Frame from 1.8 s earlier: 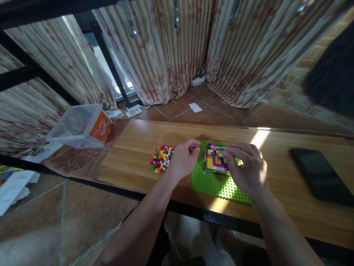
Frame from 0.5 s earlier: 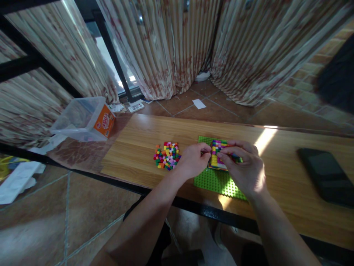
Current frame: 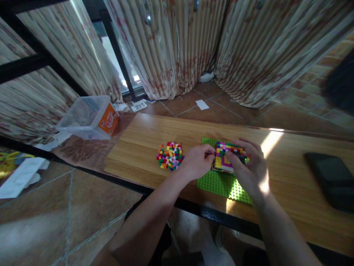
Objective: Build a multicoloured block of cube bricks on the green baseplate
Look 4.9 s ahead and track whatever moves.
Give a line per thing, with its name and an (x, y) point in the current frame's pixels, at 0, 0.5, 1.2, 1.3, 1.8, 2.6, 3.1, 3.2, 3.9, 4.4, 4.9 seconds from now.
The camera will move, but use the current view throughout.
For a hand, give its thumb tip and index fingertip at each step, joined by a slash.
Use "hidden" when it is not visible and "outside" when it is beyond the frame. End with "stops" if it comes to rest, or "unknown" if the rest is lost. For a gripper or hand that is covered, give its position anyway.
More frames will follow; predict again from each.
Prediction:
orange cube brick: hidden hidden (210, 148) (211, 148) (220, 145) (222, 151) hidden hidden hidden hidden hidden
left hand: (212, 156)/(217, 155) (212, 156)/(218, 156) (209, 151)/(213, 146) (210, 151)/(214, 145) (215, 152)/(220, 145) (213, 156)/(219, 152) (213, 157)/(219, 153) (212, 157)/(219, 153) (176, 152)/(183, 153) (182, 152)/(185, 155) (205, 149)/(206, 151)
right hand: (229, 152)/(231, 143) (224, 152)/(226, 145) (226, 152)/(226, 145) (225, 153)/(223, 146) (229, 152)/(225, 150) (224, 154)/(226, 151) (222, 156)/(225, 150) (223, 155)/(226, 149) (235, 150)/(239, 145) (234, 151)/(237, 145) (236, 151)/(234, 149)

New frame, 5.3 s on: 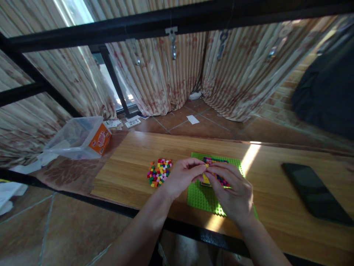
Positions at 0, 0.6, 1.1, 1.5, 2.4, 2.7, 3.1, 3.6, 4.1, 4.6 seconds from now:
yellow cube brick: (206, 166) (215, 169) (213, 169) (213, 171) hidden hidden hidden hidden hidden hidden
green cube brick: hidden hidden hidden hidden hidden hidden (175, 170) (202, 168) (213, 167) (216, 171)
left hand: (208, 167)/(208, 171) (204, 164)/(208, 173) (201, 168)/(204, 169) (203, 170)/(206, 171) (169, 183)/(173, 181) (170, 186)/(169, 186) (172, 179)/(172, 180) (204, 168)/(202, 168) (204, 161)/(203, 170) (201, 166)/(202, 167)
right hand: (210, 174)/(206, 171) (219, 170)/(216, 168) (216, 171)/(215, 171) (214, 170)/(216, 162) (226, 164)/(230, 161) (225, 164)/(228, 161) (226, 163)/(228, 161) (205, 173)/(200, 169) (216, 171)/(214, 168) (221, 173)/(219, 171)

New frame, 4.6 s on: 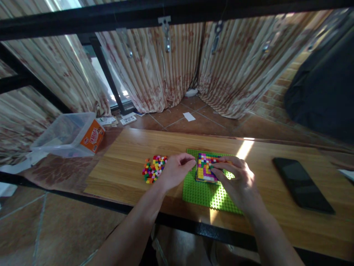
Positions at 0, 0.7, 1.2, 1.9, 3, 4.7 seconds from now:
left hand: (195, 162)/(197, 163) (207, 163)/(200, 152) (208, 164)/(201, 151) (172, 156)/(177, 152) (214, 180)/(213, 174) (139, 236)/(142, 222)
right hand: (215, 169)/(213, 166) (213, 165)/(212, 168) (213, 166)/(213, 169) (221, 163)/(218, 165) (233, 182)/(221, 176) (216, 169)/(214, 167)

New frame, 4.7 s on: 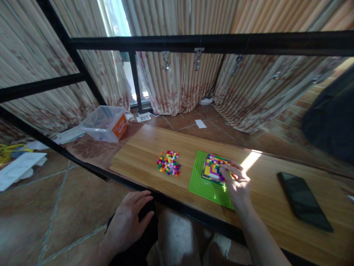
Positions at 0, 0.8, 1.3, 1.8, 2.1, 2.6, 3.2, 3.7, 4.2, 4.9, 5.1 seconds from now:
pink cube brick: hidden hidden hidden hidden (181, 172) (190, 177) (204, 170) (225, 170) (222, 168) stops
left hand: (149, 210)/(153, 200) (155, 198)/(159, 191) (172, 175)/(175, 169) (175, 173)/(177, 170) (183, 174)/(183, 173) (190, 179)/(191, 178) (184, 175)/(187, 172) (186, 176)/(189, 174) (187, 177)/(190, 175) (188, 177)/(191, 177) (188, 178)/(191, 178)
right hand: (221, 168)/(220, 167) (220, 169)/(222, 167) (233, 167)/(232, 165) (228, 168)/(228, 166) (201, 175)/(198, 173) (192, 178)/(188, 177) (208, 173)/(204, 172) (227, 171)/(224, 171) (224, 169)/(222, 169) (222, 168)/(221, 168) (221, 168)/(219, 167)

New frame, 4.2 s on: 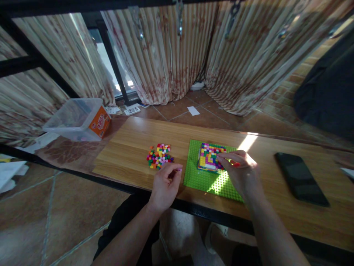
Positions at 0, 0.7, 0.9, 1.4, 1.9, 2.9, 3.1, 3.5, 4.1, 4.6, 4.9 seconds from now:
pink cube brick: (181, 170) (181, 170) (182, 171) (182, 170) (184, 171) (188, 177) (188, 174) (183, 172) (224, 156) (217, 154) (217, 153)
left hand: (180, 171)/(183, 169) (181, 172)/(185, 171) (182, 172)/(185, 172) (182, 171)/(183, 167) (184, 172)/(184, 169) (187, 179)/(191, 175) (187, 175)/(188, 170) (188, 172)/(186, 167) (192, 177)/(191, 172) (192, 179)/(192, 174) (191, 179)/(193, 175)
right hand: (220, 158)/(218, 158) (218, 157)/(217, 157) (217, 157)/(214, 156) (218, 159)/(215, 156) (218, 153)/(222, 147) (217, 153)/(222, 145) (218, 155)/(221, 146) (187, 175)/(181, 172) (225, 158)/(222, 157) (219, 156)/(217, 157) (218, 155)/(216, 154)

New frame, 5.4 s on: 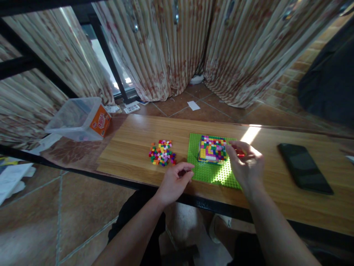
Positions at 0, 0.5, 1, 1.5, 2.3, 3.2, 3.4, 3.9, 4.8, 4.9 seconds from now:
purple cube brick: (174, 155) (174, 155) (174, 155) (184, 155) (204, 155) (228, 148) (224, 148) stops
left hand: (194, 173)/(195, 170) (194, 173)/(196, 170) (174, 159)/(176, 154) (174, 156)/(178, 158) (206, 155)/(203, 149) (201, 163)/(201, 153) stops
right hand: (226, 145)/(227, 145) (220, 144)/(224, 144) (220, 146)/(223, 144) (226, 146)/(225, 147) (207, 159)/(203, 154) (227, 150)/(226, 149) (225, 151)/(223, 148) (224, 149)/(224, 148) stops

